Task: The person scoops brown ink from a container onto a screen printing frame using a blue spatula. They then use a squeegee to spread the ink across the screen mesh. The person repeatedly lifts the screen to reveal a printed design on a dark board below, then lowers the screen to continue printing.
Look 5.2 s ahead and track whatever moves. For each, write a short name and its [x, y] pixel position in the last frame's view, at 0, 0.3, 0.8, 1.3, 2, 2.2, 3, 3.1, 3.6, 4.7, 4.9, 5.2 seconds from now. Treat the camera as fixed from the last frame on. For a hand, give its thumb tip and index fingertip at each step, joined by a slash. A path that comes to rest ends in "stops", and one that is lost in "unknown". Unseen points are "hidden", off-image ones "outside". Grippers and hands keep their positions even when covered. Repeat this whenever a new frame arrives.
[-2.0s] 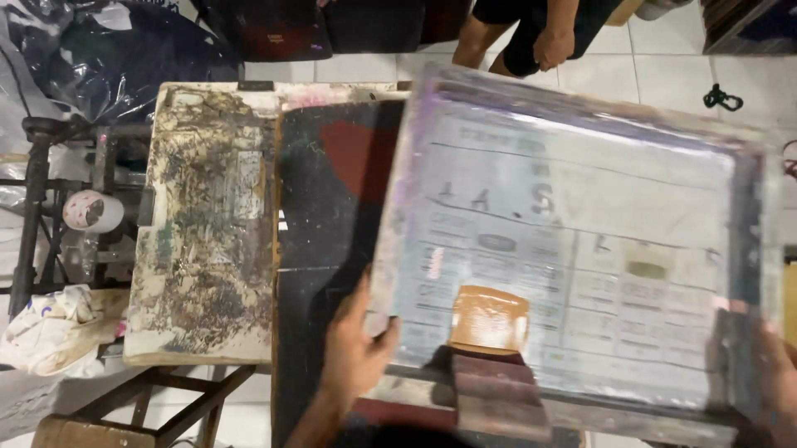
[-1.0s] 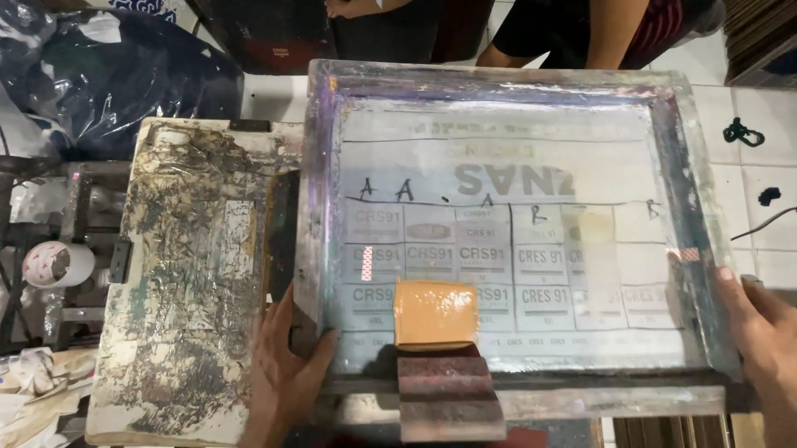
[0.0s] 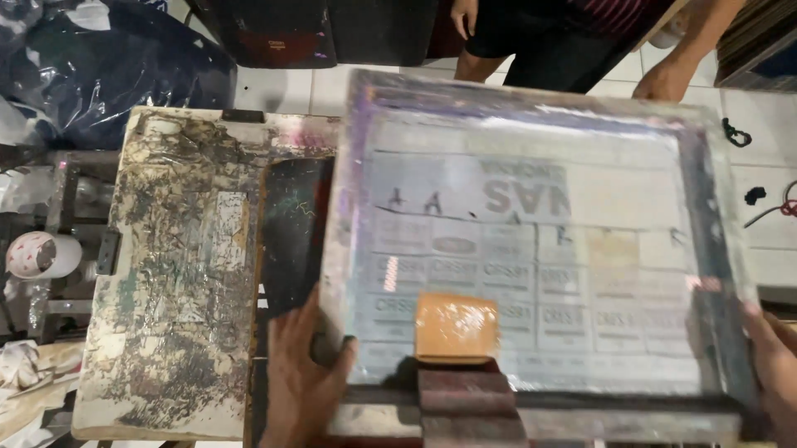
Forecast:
screen printing frame: [533, 255] [483, 187] [490, 184] [491, 182] [484, 181] [481, 181] [466, 175] [467, 174] [468, 176] [478, 172] [475, 169] [473, 168]
small wooden squeegee: [468, 404] [423, 326] [426, 319] [427, 321] [416, 314] [413, 289] [414, 279] [417, 241] [416, 260] [410, 317] [409, 305] [417, 234]
left hand: [356, 342]/[320, 285] [315, 275]/[283, 225] [319, 272]/[288, 220] [321, 273]/[287, 221] [323, 272]/[291, 223] [326, 273]/[288, 226] [329, 273]/[289, 229] [328, 274]/[288, 230] [327, 274]/[287, 227] [317, 277]/[279, 233] stops
right hand: [726, 284]/[720, 295] [682, 223]/[701, 233] [683, 219]/[702, 229] [684, 216]/[707, 226] [440, 369]/[450, 289] [430, 306]/[418, 277] [440, 277]/[421, 257] [435, 245]/[423, 228] [437, 262]/[425, 244] [431, 318]/[413, 297] [428, 306]/[418, 287] [431, 240]/[429, 225]

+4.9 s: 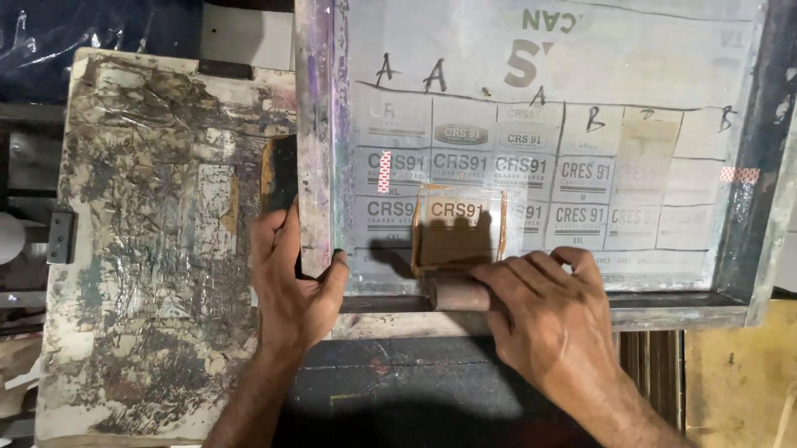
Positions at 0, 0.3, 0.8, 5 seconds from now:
screen printing frame: [543, 127] [541, 125] [540, 127] outside
small wooden squeegee: [466, 292] [471, 206] [464, 322] outside
left hand: [341, 258]/[295, 202] [339, 260]/[292, 202] [339, 260]/[289, 202] outside
right hand: [486, 292]/[477, 271] [489, 214]/[490, 195] [496, 367]/[504, 304] unknown

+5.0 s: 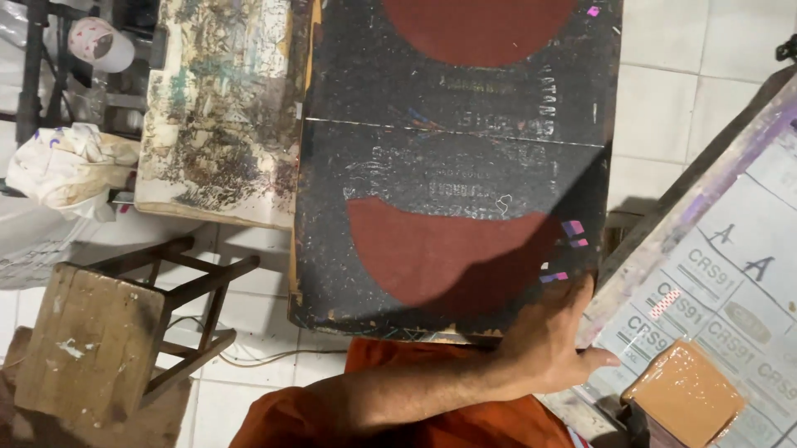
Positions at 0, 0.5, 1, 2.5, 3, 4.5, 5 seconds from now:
screen printing frame: [741, 292] [625, 192] [549, 78] [550, 70] [548, 85] hidden [539, 112]
small wooden squeegee: [648, 431] [541, 311] [516, 49] [511, 7] [511, 7] hidden hidden
left hand: [614, 364]/[584, 272] [441, 248]/[408, 198] [385, 150]/[351, 107] [387, 145]/[352, 107] [386, 152]/[351, 123] unknown

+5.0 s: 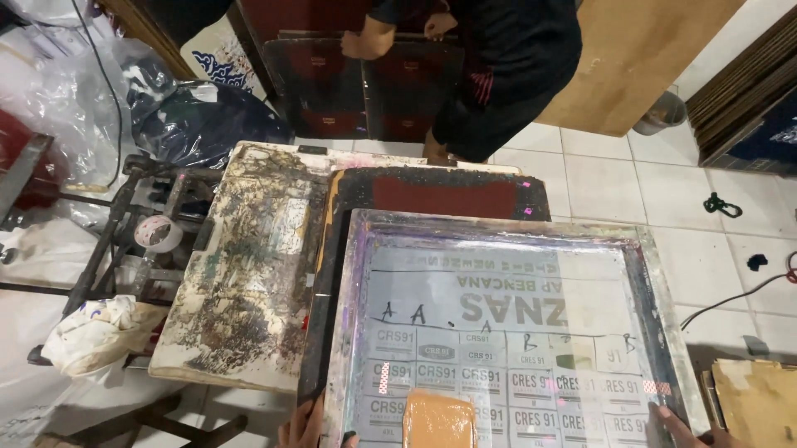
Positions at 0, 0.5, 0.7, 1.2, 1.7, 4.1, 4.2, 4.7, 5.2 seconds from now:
right hand: [692, 414]/[702, 398] [661, 409]/[681, 417] [663, 402]/outside [663, 401]/[683, 441] [664, 399]/[691, 446] outside/[660, 403] outside/[658, 405] outside/[664, 403] outside/[660, 405]

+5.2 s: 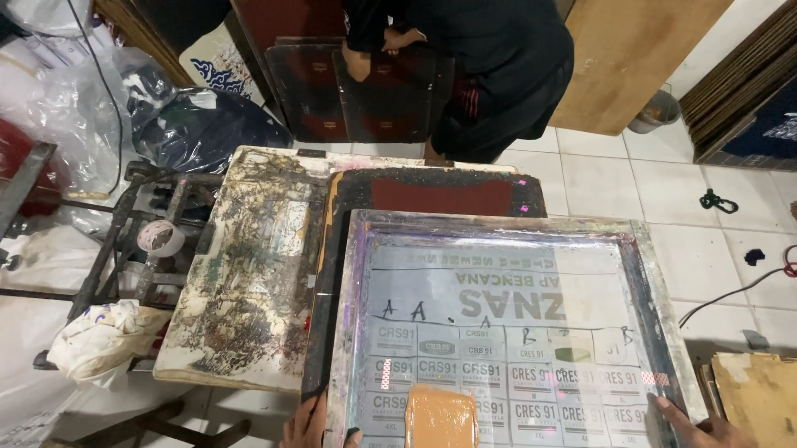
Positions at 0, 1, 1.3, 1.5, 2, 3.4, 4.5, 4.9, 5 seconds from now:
screen printing frame: [503, 343] [503, 345] [505, 347] [504, 346] [504, 350] [504, 347] [500, 351] [479, 352] [480, 351]
right hand: outside/[658, 399] [661, 399]/[689, 436] [660, 398]/[685, 430] [659, 397]/[699, 422] [661, 400]/[690, 433] [660, 398]/[704, 422] outside outside/[446, 444] outside/[450, 435]

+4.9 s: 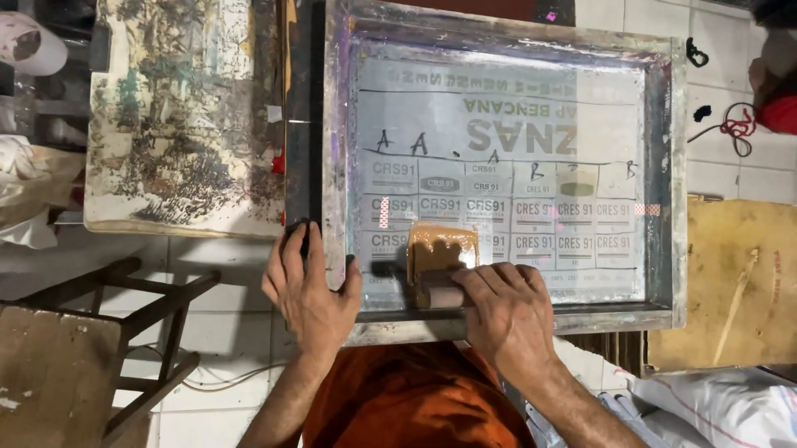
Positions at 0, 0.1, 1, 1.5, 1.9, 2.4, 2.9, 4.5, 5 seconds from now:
screen printing frame: [504, 180] [504, 180] [503, 172] [504, 174] [503, 177] [509, 166] [511, 164] [703, 399] [700, 350]
small wooden squeegee: [451, 292] [450, 285] [452, 262] [456, 249] [458, 296] [453, 294] [449, 258] outside outside
left hand: [355, 258]/[316, 225] [355, 259]/[315, 227] [359, 263]/[318, 224] [363, 260]/[319, 223] [352, 265]/[321, 232] [347, 263]/[318, 229] [346, 260]/[320, 236] outside/[573, 377] [610, 434]/[582, 333]
right hand: [475, 298]/[456, 274] [478, 287]/[461, 266] [478, 285]/[463, 275] [475, 275]/[458, 263] [468, 319]/[451, 289] [467, 312]/[454, 286] [471, 284]/[458, 263] unknown

